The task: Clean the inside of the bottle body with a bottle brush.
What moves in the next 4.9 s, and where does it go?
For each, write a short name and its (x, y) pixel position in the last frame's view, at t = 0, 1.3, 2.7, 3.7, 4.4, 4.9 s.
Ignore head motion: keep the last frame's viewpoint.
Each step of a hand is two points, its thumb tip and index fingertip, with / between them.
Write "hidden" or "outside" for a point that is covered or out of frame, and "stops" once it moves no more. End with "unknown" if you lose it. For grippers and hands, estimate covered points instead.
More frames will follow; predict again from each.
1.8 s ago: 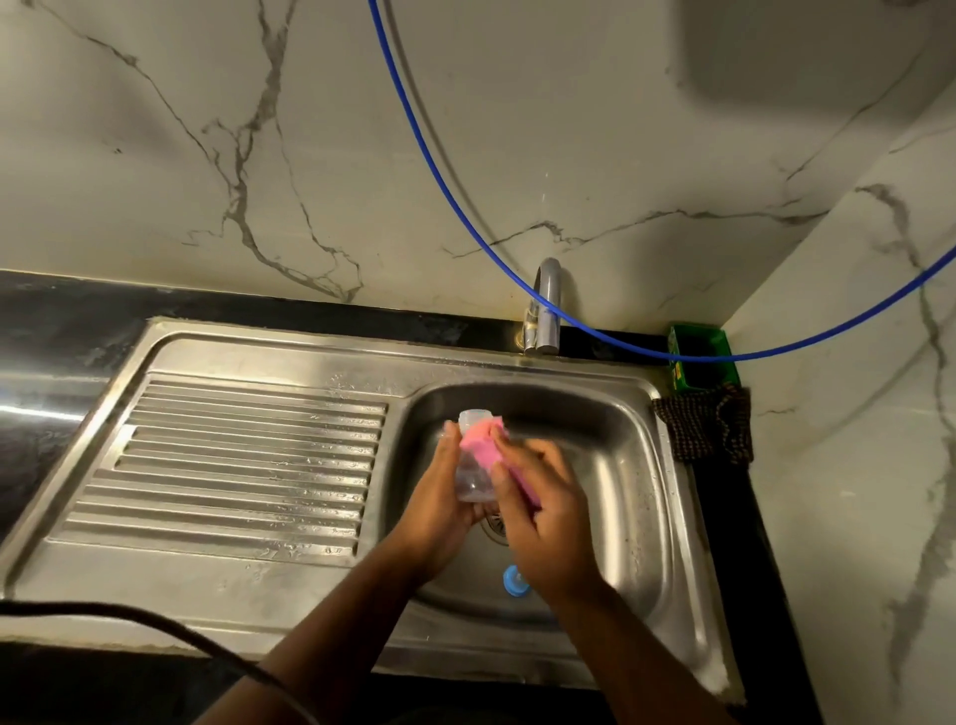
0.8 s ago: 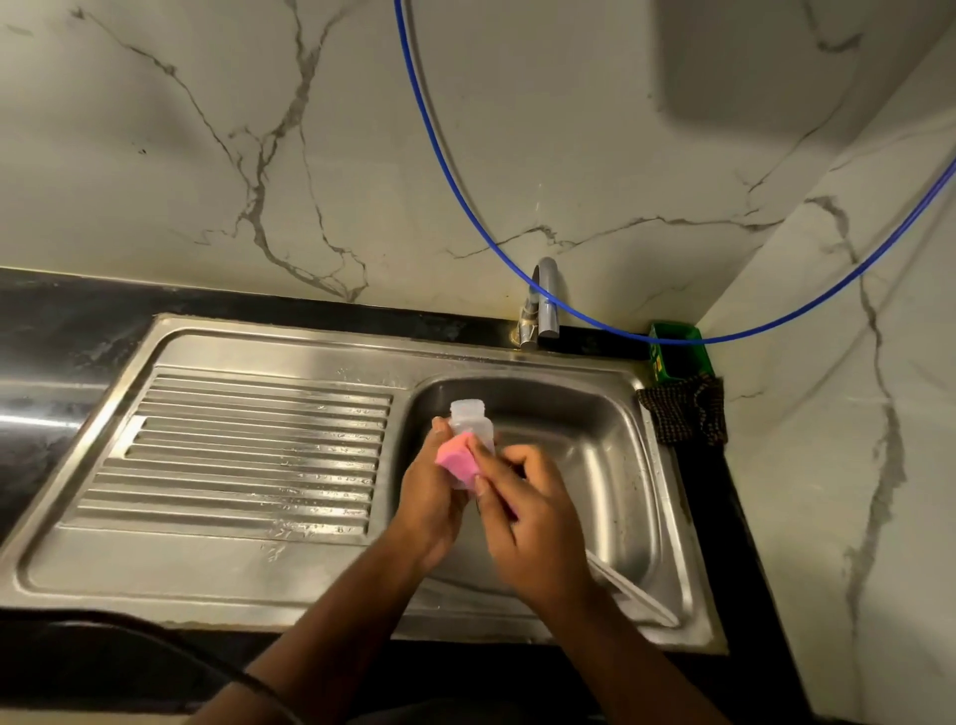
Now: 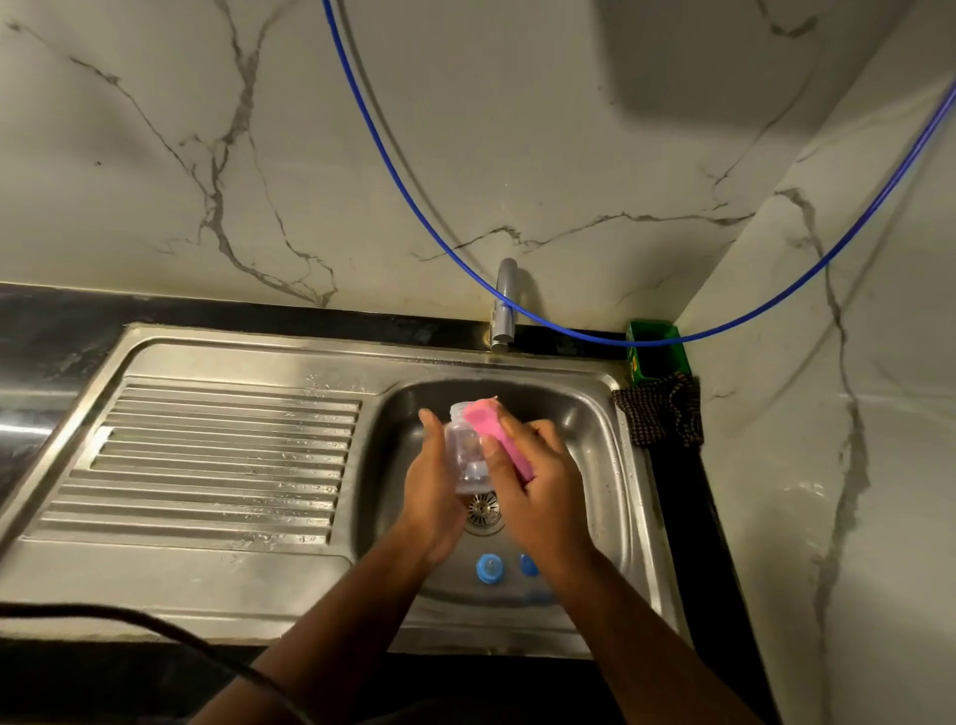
clear plastic baby bottle: (468, 451) (503, 448) (480, 440) (493, 455) (494, 452) (472, 454)
pink sponge bottle brush with white handle: (497, 435) (529, 418) (522, 445) (521, 418) (521, 421) (503, 437)
left hand: (432, 412)/(491, 430) (485, 407)/(518, 430) (448, 389)/(485, 410) (472, 404)/(508, 426) (487, 400)/(514, 428) (452, 399)/(500, 418)
right hand: (493, 440)/(496, 403) (534, 423)/(536, 387) (522, 456)/(533, 408) (524, 424)/(526, 392) (521, 436)/(525, 398) (507, 449)/(509, 407)

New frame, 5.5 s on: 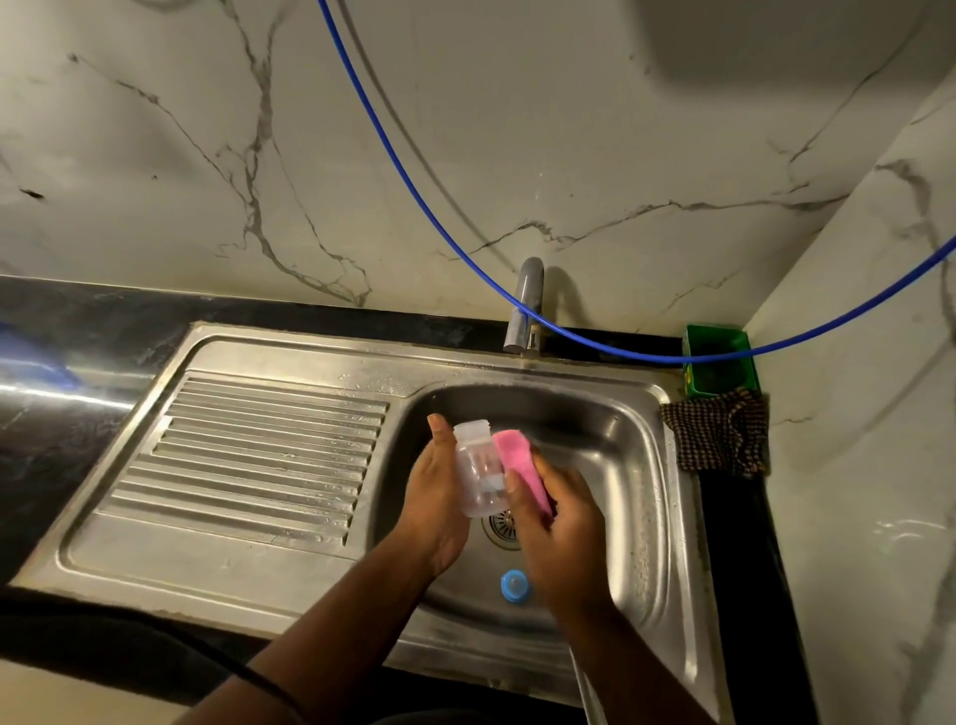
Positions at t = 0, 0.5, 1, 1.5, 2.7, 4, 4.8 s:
clear plastic baby bottle: (480, 471) (493, 460) (491, 474) (465, 464) (476, 491) (470, 471) (474, 478)
pink sponge bottle brush with white handle: (523, 468) (523, 427) (526, 437) (499, 476) (503, 458) (510, 479) (514, 470)
left hand: (434, 415)/(491, 441) (475, 425)/(507, 432) (478, 428)/(509, 444) (456, 411)/(495, 439) (482, 421)/(519, 449) (481, 447)/(506, 470) (476, 452)/(498, 469)
right hand: (511, 481)/(522, 442) (522, 437)/(526, 401) (524, 442)/(525, 419) (507, 490)/(502, 447) (506, 474)/(511, 432) (505, 477)/(501, 442) (504, 470)/(500, 451)

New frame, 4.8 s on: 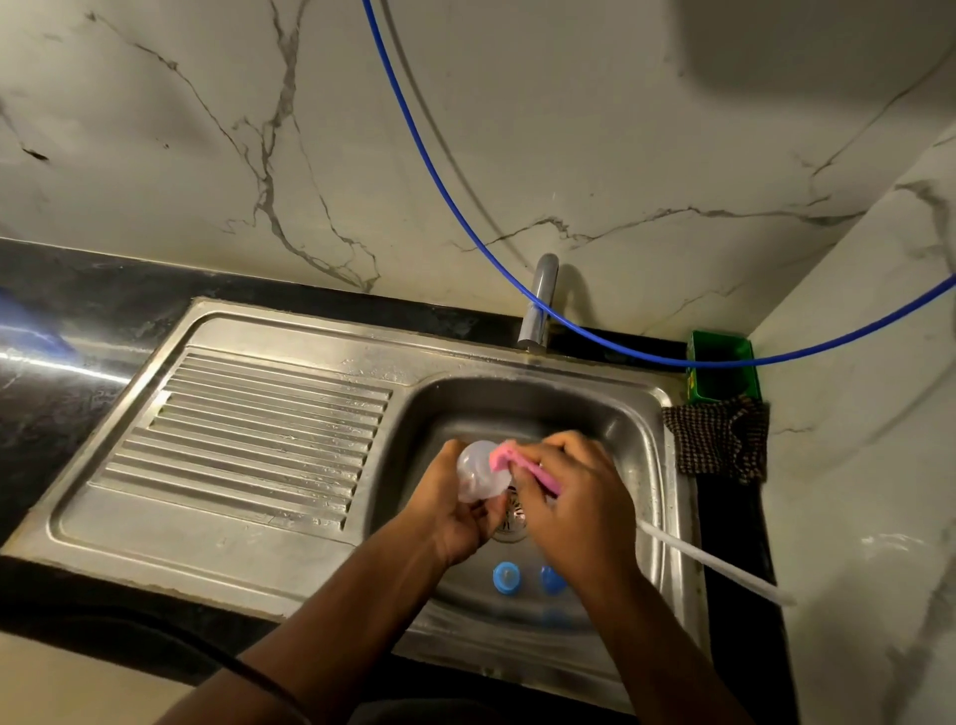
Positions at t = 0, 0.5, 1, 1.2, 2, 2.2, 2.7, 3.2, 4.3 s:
clear plastic baby bottle: (481, 471) (478, 473) (473, 476) (465, 469) (461, 448) (459, 463) (468, 453) (462, 458) (485, 459)
pink sponge bottle brush with white handle: (524, 465) (524, 468) (511, 472) (507, 476) (496, 443) (460, 442) (519, 448) (509, 469) (481, 490)
left hand: (485, 445)/(505, 463) (480, 447)/(500, 464) (477, 450)/(499, 468) (466, 443)/(487, 463) (462, 402)/(467, 423) (455, 419)/(494, 431) (441, 403)/(488, 429) (448, 409)/(487, 429) (486, 449)/(500, 470)
right hand: (514, 464)/(510, 445) (508, 466)/(506, 446) (502, 475)/(495, 453) (496, 478)/(491, 458) (495, 449)/(492, 411) (473, 454)/(474, 408) (508, 446)/(520, 420) (501, 476)/(518, 440) (472, 490)/(469, 474)

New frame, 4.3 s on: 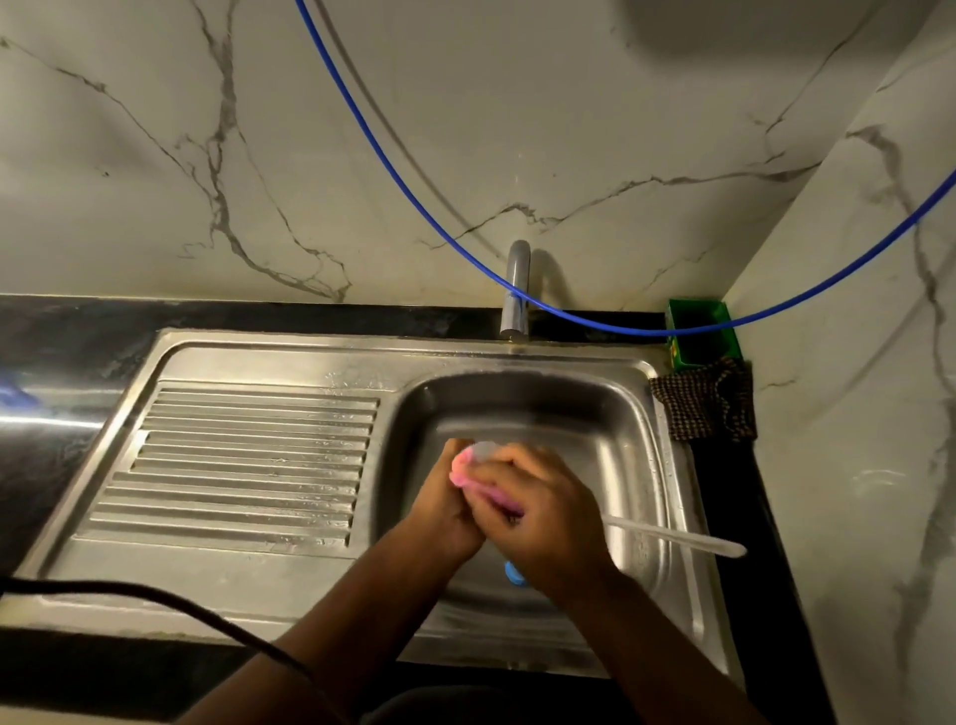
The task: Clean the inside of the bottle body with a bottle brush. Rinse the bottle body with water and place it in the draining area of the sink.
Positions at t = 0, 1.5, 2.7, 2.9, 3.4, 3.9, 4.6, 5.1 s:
clear plastic baby bottle: (482, 454) (475, 469) (525, 469) (517, 446) (524, 419) (516, 404) (515, 390) (499, 404)
pink sponge bottle brush with white handle: (482, 486) (537, 480) (734, 510) stops
left hand: (483, 443)/(499, 462) (500, 503)/(498, 450) (540, 465)/(536, 441) (530, 440)/(530, 418) (532, 327)/(515, 333) (514, 329)/(508, 322) (505, 319)/(504, 325) (484, 350)/(493, 355)
right hand: (474, 487)/(469, 472) (523, 483)/(513, 459) (613, 491)/(622, 443) (502, 477)/(522, 414) (503, 425)/(517, 403) (496, 412)/(511, 388) (492, 397)/(508, 377) (488, 410)/(503, 382)

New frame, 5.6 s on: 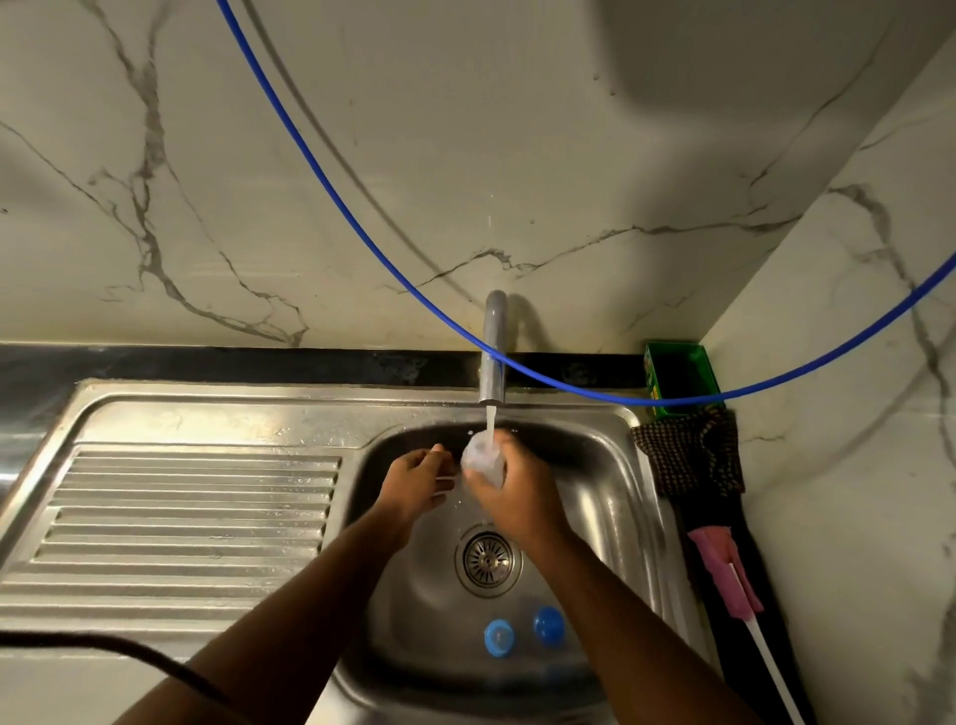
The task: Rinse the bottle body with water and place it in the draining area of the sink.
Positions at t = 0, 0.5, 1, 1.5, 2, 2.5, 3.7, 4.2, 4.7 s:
clear plastic baby bottle: (482, 459) (475, 498) (480, 455) (470, 446) (479, 447) (481, 466) (484, 466) (481, 450) (471, 456)
left hand: (440, 446)/(456, 460) (475, 459)/(480, 498) (475, 433)/(482, 425) (467, 419)/(493, 435) (471, 409)/(507, 434) (466, 428)/(501, 452) (488, 437)/(495, 457) (472, 425)/(501, 451) (457, 415)/(486, 442)
right hand: (466, 465)/(485, 435) (475, 470)/(458, 507) (493, 431)/(481, 427) (479, 431)/(481, 404) (477, 435)/(496, 402) (483, 432)/(488, 429) (499, 408)/(489, 425) (493, 442)/(488, 423) (484, 435)/(477, 415)

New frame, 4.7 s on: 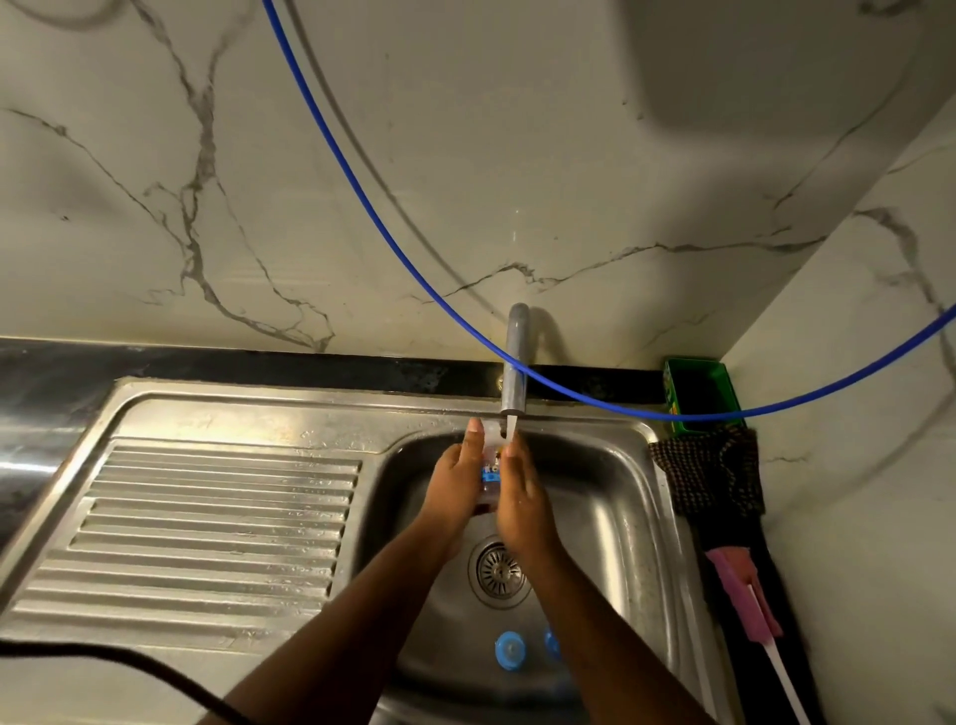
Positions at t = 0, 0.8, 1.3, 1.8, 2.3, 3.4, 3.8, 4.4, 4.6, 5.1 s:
clear plastic baby bottle: (490, 465) (475, 457) (495, 467) (497, 466) (485, 467) (492, 451) (499, 465) (528, 482) (546, 492) (550, 567)
left hand: (478, 423)/(505, 451) (480, 429)/(511, 451) (478, 433)/(521, 458) (481, 436)/(529, 461) (465, 438)/(494, 455) (516, 467)/(499, 445) (513, 486)/(501, 437) (516, 408)/(529, 417) (508, 381)/(511, 386) (472, 514)/(457, 458)
right hand: (504, 445)/(496, 425) (485, 465)/(488, 433) (510, 450)/(520, 428) (497, 438)/(500, 431) (474, 430)/(482, 426) (520, 439)/(517, 440) (495, 481)/(508, 427) (513, 502)/(533, 465) (526, 513)/(552, 482) (531, 585)/(572, 543)

